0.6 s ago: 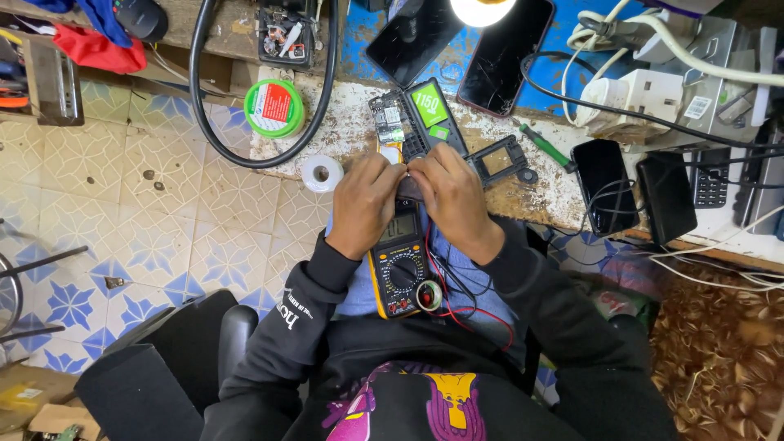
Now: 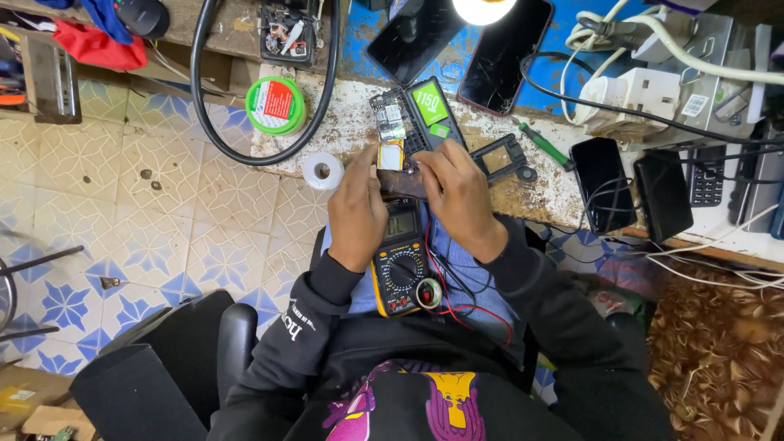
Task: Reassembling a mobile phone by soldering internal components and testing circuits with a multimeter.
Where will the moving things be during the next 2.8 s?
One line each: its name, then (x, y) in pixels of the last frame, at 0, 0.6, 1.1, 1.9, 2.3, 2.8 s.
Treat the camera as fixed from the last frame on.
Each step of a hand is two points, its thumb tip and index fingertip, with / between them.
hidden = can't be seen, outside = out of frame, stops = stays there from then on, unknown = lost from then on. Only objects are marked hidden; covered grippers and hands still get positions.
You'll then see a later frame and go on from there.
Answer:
phone circuit board with screen: (390, 134) (390, 133) (403, 129) (393, 133) (399, 137) (395, 148)
left hand: (369, 171)/(375, 139) (379, 161)/(375, 169) (410, 161)/(399, 171) (374, 174)/(357, 121) (386, 179)/(358, 135) (380, 143)/(357, 112)
right hand: (421, 166)/(415, 160) (391, 177)/(397, 164) (424, 156)/(423, 134) (389, 162)/(407, 113) (399, 172)/(413, 121) (407, 177)/(405, 136)

